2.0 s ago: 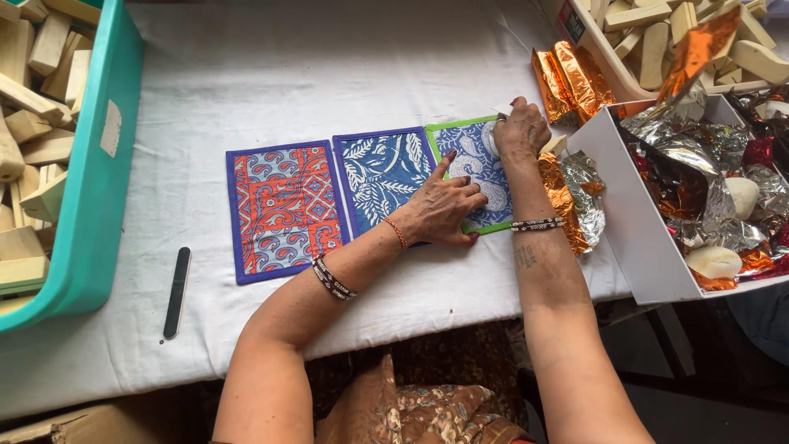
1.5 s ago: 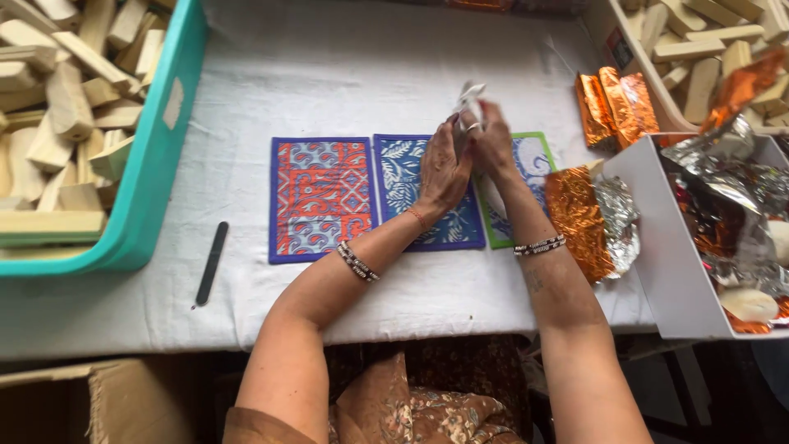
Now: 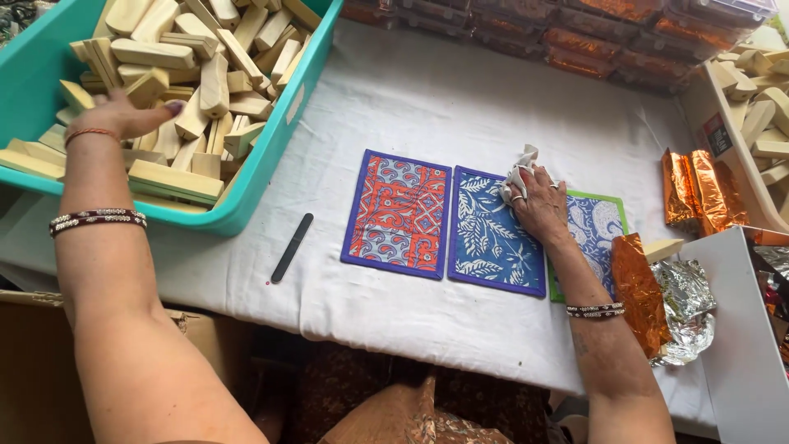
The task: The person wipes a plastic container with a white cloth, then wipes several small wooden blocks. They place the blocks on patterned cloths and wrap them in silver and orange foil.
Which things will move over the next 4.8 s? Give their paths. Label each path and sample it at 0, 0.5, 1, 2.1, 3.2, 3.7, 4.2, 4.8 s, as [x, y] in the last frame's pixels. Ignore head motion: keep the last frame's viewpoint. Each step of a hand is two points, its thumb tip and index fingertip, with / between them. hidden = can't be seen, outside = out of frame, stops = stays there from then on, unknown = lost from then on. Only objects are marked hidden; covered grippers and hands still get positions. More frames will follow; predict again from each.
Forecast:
white cloth: [520, 173] [521, 171] [522, 170] [523, 171] [541, 171] [571, 156] [535, 168] [529, 175]
left hand: [180, 106]/[106, 87] [273, 105]/[230, 84] [221, 143]/[188, 107] [210, 107]/[177, 84] [489, 189]/[488, 167] [505, 198]/[506, 175] [501, 199]/[504, 174] [501, 204]/[506, 180]
right hand: [511, 186]/[520, 169] [513, 184]/[522, 167] [512, 183]/[521, 166] [511, 186]/[520, 168] [541, 181]/[540, 163] [564, 162]/[570, 154] [542, 172]/[550, 165] [533, 174]/[544, 171]

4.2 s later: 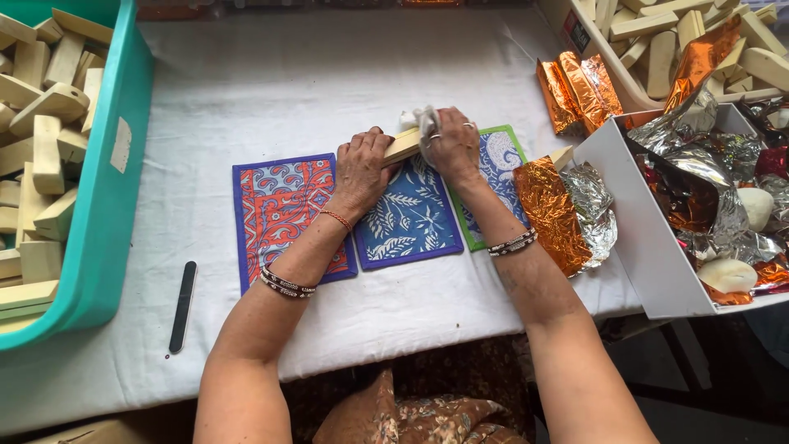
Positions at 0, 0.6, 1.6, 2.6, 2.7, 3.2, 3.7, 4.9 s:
white cloth: [422, 123] [417, 133] [376, 149] [377, 148] [376, 149] [441, 115] [417, 128] [385, 154]
left hand: [395, 167]/[390, 141] [398, 172]/[394, 146] outside outside outside [386, 171]/[387, 148] [393, 172]/[386, 146] [391, 154]/[396, 160]
right hand: [429, 125]/[434, 116] [420, 130]/[430, 123] [384, 152]/[384, 136] [383, 152]/[383, 135] [386, 151]/[383, 134] [445, 110]/[447, 104] [426, 124]/[429, 124] [384, 153]/[388, 139]

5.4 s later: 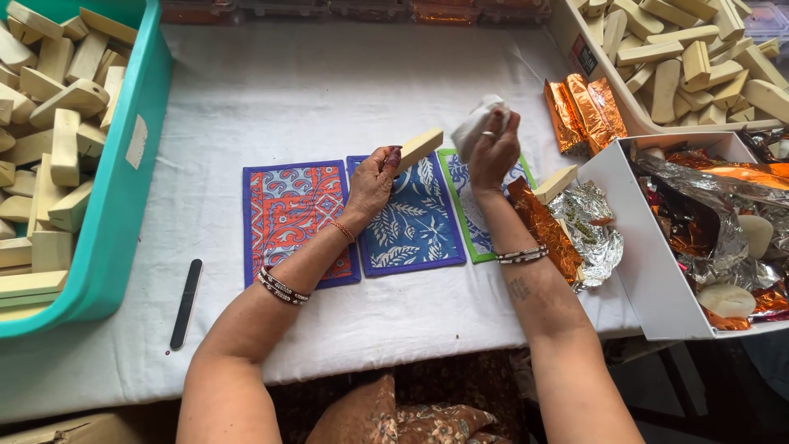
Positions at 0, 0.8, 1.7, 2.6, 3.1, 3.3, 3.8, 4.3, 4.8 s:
white cloth: [476, 123] [433, 148] [411, 142] [410, 165] [461, 132] [445, 143] [448, 136] [438, 141] [411, 156]
small wooden block: [418, 148] [413, 141] [398, 166] [391, 158] [428, 163] [420, 185] stops
left hand: [398, 150]/[401, 152] [401, 155]/[393, 134] [411, 176]/[396, 152] [403, 157]/[408, 175] [424, 173]/[416, 155] [400, 166]/[391, 140] [399, 172]/[396, 148] [411, 165]/[400, 149] [419, 176]/[407, 132]
right hand: [501, 115]/[495, 113] [457, 122]/[447, 111] [399, 155]/[410, 135] [405, 157]/[414, 149] [485, 113]/[478, 120] [448, 127]/[447, 133] [445, 126]/[451, 129] [438, 128]/[448, 129] [410, 145]/[417, 152]

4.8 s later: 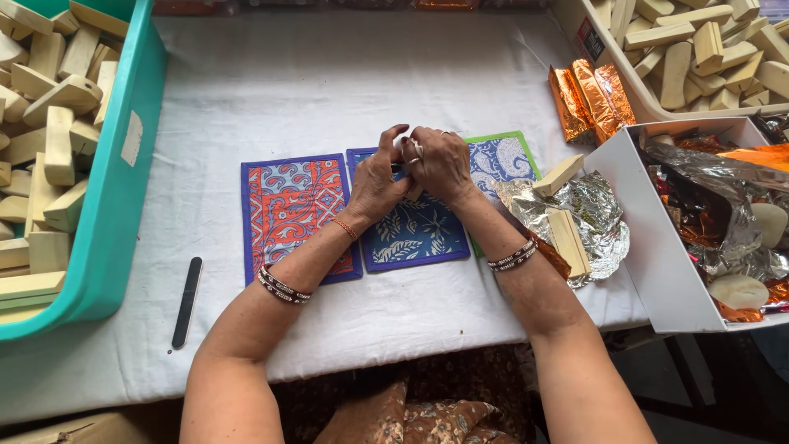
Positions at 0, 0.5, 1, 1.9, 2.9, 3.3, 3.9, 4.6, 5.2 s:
white cloth: [409, 150] [471, 121] [439, 129] [443, 131] [446, 124] [393, 148] [383, 153] [411, 127] [467, 126]
small wooden block: [421, 148] [432, 153] [426, 155] [404, 142] [417, 154] hidden hidden [395, 137] [414, 142]
left hand: [417, 171]/[404, 126] [417, 161]/[416, 147] [409, 160]/[408, 150] [381, 156]/[391, 140] [408, 168]/[401, 149] [402, 165]/[395, 154] [401, 151]/[398, 162] [369, 130]/[385, 140] [399, 143]/[402, 146]
right hand: [407, 139]/[416, 146] [486, 109]/[481, 120] [449, 118]/[451, 129] [453, 120]/[457, 133] [454, 116]/[453, 122] [392, 146]/[395, 141] [385, 170]/[386, 143] [404, 151]/[419, 115] [454, 110]/[461, 115]

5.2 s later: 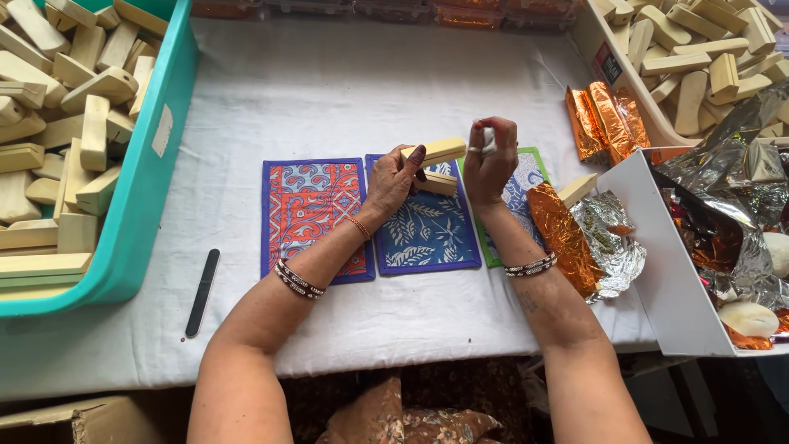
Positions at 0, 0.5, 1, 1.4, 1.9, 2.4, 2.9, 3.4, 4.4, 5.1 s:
white cloth: [488, 139] [441, 150] [456, 139] [457, 134] [429, 127] [459, 149] [409, 151] [459, 136] [436, 142] [437, 147]
small wooden block: [435, 184] [435, 184] [435, 184] [435, 184] [435, 184] [435, 184] [435, 184] [435, 184] [431, 184] [428, 165]
small wooden block: [435, 152] [425, 159] [429, 153] [438, 154] [444, 133] [426, 161] [407, 141] [387, 120] [387, 134] [387, 134]
left hand: [422, 151]/[423, 155] [417, 151]/[426, 157] [427, 163]/[429, 146] [428, 166]/[430, 146] [434, 183]/[438, 129] [420, 152]/[414, 144] [420, 157]/[412, 152] [388, 138]/[376, 127] [422, 194]/[421, 176] [431, 176]/[423, 163]
right hand: [477, 123]/[483, 128] [444, 142]/[448, 141] [449, 147]/[460, 127] [468, 126]/[466, 140] [443, 138]/[451, 114] [440, 142]/[450, 137] [407, 169]/[405, 143] [473, 126]/[470, 127] [439, 142]/[442, 139] [437, 143]/[441, 142]

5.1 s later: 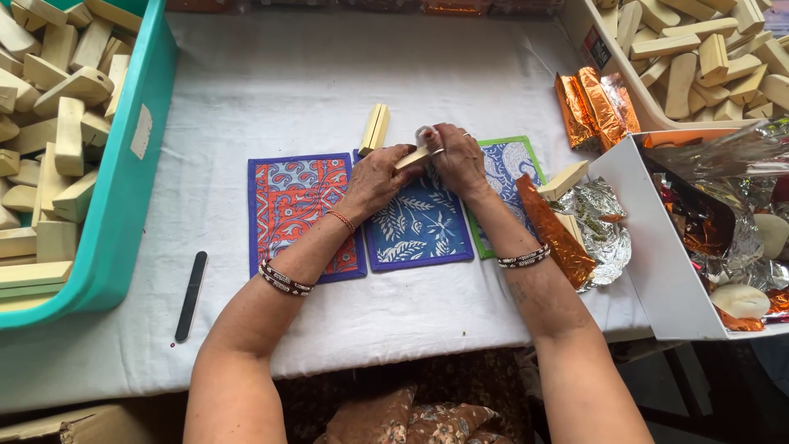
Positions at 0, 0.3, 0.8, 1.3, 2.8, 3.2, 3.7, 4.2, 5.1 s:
white cloth: [427, 138] [443, 128] [443, 124] [417, 146] [413, 153] [431, 155] stops
small wooden block: [413, 159] [418, 155] [422, 152] [398, 127] hidden hidden hidden hidden hidden
left hand: [421, 169]/[413, 155] [405, 147]/[404, 139] [406, 145]/[398, 119] [405, 158]/[383, 100] [408, 166]/[405, 145] [412, 170]/[409, 145] stops
right hand: [426, 134]/[431, 133] [446, 124]/[449, 124] [443, 120]/[446, 123] [402, 152]/[411, 113] [406, 146]/[411, 114] [496, 158]/[493, 149] [605, 227]/[578, 202] [607, 229]/[592, 218] [542, 216]/[539, 201]

